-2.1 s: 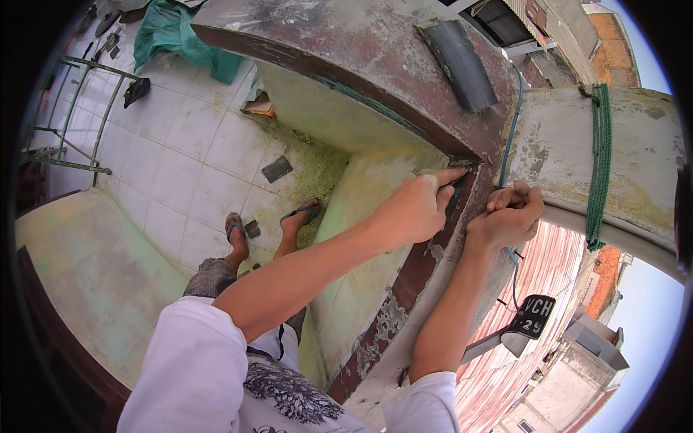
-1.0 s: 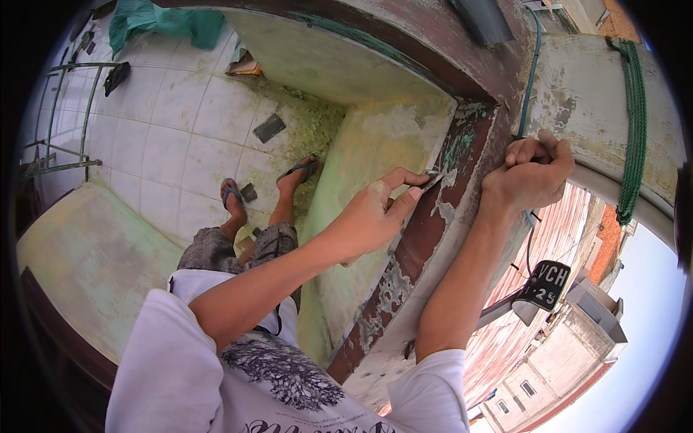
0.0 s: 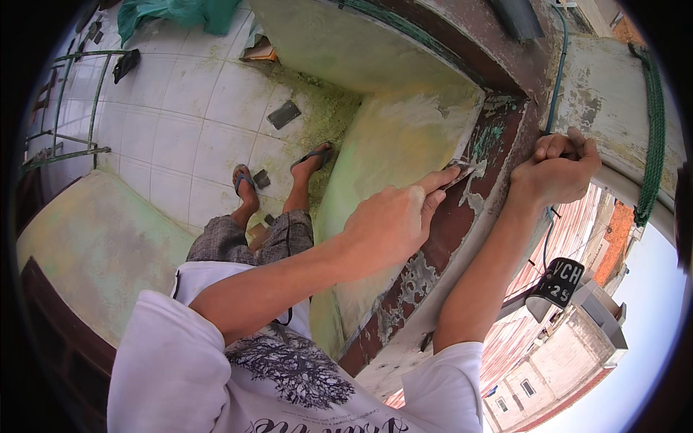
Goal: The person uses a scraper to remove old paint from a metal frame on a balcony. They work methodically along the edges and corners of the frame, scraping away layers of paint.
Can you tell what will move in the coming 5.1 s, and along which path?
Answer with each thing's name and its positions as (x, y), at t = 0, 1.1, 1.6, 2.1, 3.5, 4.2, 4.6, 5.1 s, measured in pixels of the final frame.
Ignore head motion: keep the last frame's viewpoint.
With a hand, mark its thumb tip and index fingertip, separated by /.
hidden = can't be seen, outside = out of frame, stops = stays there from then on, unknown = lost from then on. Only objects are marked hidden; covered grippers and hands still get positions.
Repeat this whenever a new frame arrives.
metal paint scraper with wooden handle: (447, 181) (444, 205) (448, 181) (448, 198) (470, 166) (465, 187) (463, 200) (478, 123)
left hand: (435, 208)/(443, 184) (433, 223)/(443, 196) (434, 207)/(446, 177) (436, 211)/(447, 182) (462, 180)/(470, 155) (449, 198)/(460, 167) (453, 205)/(464, 177) (465, 149)/(472, 124)

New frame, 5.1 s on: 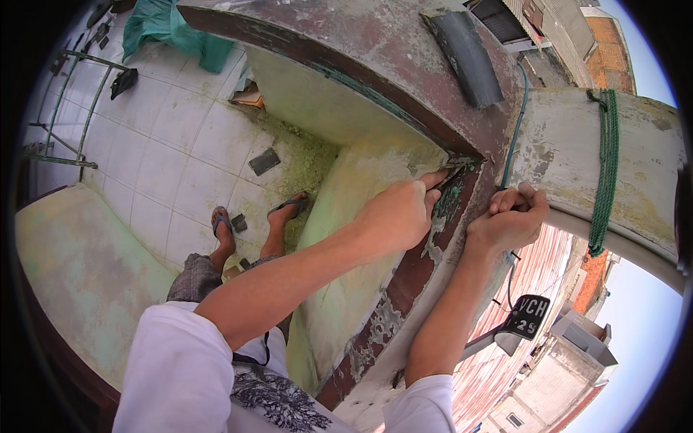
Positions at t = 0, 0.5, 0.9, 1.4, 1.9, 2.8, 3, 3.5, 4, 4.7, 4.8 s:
metal paint scraper with wooden handle: (442, 181) (421, 233) (407, 269) (417, 257) (413, 250) (410, 266) (396, 296) (391, 300) (402, 298) (399, 309) (400, 298)
left hand: (428, 205)/(437, 181) (413, 237)/(421, 212) (398, 274)/(409, 250) (394, 289)/(408, 261) (390, 283)/(405, 250) (390, 294)/(405, 265) (383, 308)/(395, 284) (385, 305)/(392, 285) (387, 313)/(392, 293) (390, 319)/(396, 297) (394, 307)/(401, 285)
right hand: (544, 193)/(519, 188) (540, 193)/(515, 188) (542, 194)/(518, 189) (550, 189)/(530, 182) (549, 188)/(528, 180) (550, 190)/(529, 182) (548, 189)/(528, 181) (545, 182)/(528, 170) (546, 182)/(529, 169) (550, 178)/(534, 172) (552, 177)/(536, 170)

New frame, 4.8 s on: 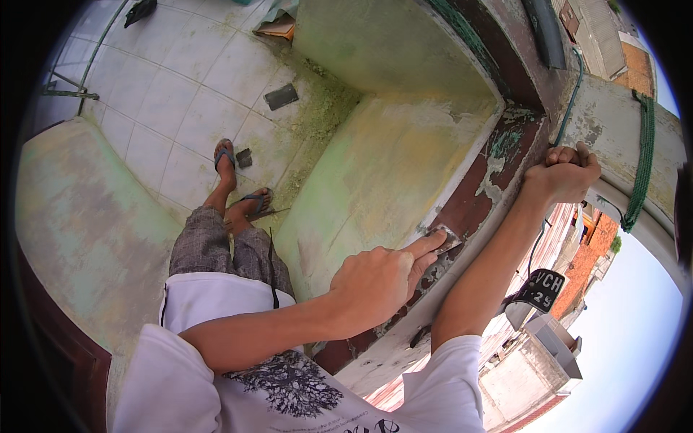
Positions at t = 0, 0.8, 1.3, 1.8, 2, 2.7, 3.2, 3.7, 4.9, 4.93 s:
metal paint scraper with wooden handle: (437, 241) (444, 234) (452, 221) (450, 206) (445, 228) (469, 179) (482, 150) (467, 171) (483, 148) (476, 160)
left hand: (433, 251)/(439, 228) (432, 259)/(436, 235) (439, 243)/(439, 222) (440, 226)/(442, 206) (443, 228)/(443, 211) (458, 195)/(454, 180) (471, 171)/(465, 160) (468, 168)/(462, 157) (470, 175)/(465, 167) (471, 173)/(466, 166)
right hand: (593, 152)/(579, 141) (590, 153)/(575, 140) (591, 154)/(576, 142) (589, 155)/(572, 144) (588, 160)/(571, 149) (587, 162)/(567, 150) (583, 161)/(565, 149) (584, 163)/(564, 151) stops

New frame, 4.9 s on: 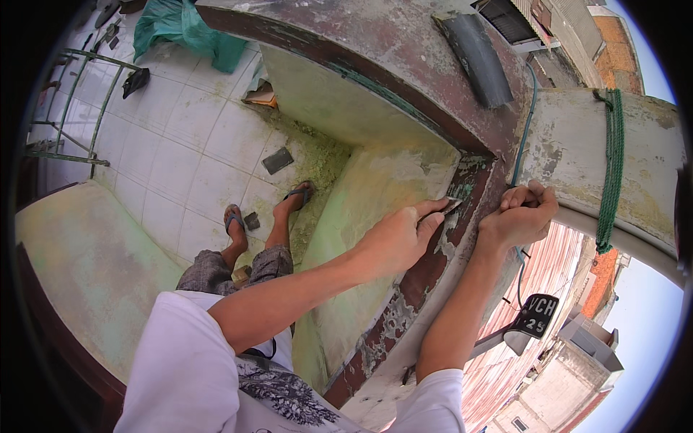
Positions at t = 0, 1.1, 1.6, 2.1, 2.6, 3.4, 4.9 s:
metal paint scraper with wooden handle: (442, 210) (461, 169) (470, 183) (476, 167) (463, 190) (444, 216) (395, 294)
left hand: (435, 226)/(436, 215) (459, 183)/(457, 176) (461, 196)/(457, 183) (463, 185)/(460, 178) (458, 190)/(456, 181) (442, 222)/(442, 210) (387, 306)/(390, 288)
right hand: (556, 190)/(533, 185) (557, 188)/(533, 182) (554, 188)/(530, 184) (556, 188)/(534, 184) (556, 189)/(533, 183) (559, 187)/(536, 181) (554, 179)/(534, 169)

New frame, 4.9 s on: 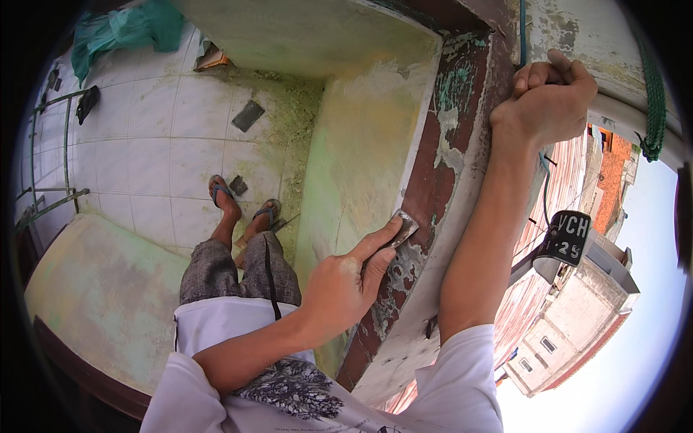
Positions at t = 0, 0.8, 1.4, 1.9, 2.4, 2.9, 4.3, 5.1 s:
metal paint scraper with wooden handle: (395, 235) (396, 230) (395, 241) (383, 260) (380, 285) (384, 287) (386, 271) (396, 230)
left hand: (388, 253)/(388, 229) (387, 252)/(386, 225) (389, 256)/(390, 232) (378, 274)/(382, 252) (375, 296)/(379, 272) (379, 295)/(382, 269) (384, 272)/(385, 251) (391, 250)/(388, 225)
right hand: (571, 64)/(541, 52) (570, 53)/(549, 42) (571, 51)/(554, 42) (573, 52)/(555, 41) (573, 55)/(559, 45) (573, 50)/(561, 38) (573, 51)/(558, 39) (584, 67)/(557, 50)

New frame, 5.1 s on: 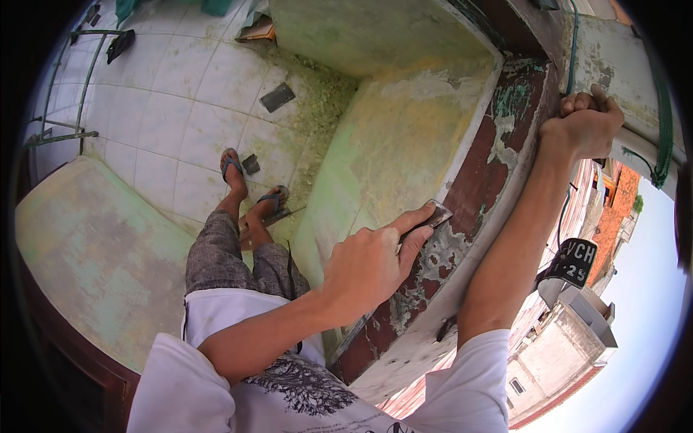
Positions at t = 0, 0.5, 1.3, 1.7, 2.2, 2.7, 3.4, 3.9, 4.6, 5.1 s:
metal paint scraper with wooden handle: (430, 220) (427, 195) (453, 195) (442, 230) (465, 158) (457, 192) (475, 164) (436, 210) (429, 229) (430, 215)
left hand: (425, 237)/(421, 216) (426, 222)/(418, 201) (456, 204)/(447, 190) (444, 238)/(438, 219) (461, 174)/(450, 156) (452, 196)/(449, 169) (470, 181)/(458, 160) (435, 215)/(435, 208) (421, 253)/(430, 218) (413, 241)/(430, 208)
right hand: (607, 102)/(588, 85) (603, 94)/(582, 81) (601, 93)/(584, 82) (599, 90)/(584, 82) (599, 92)/(582, 81) stops

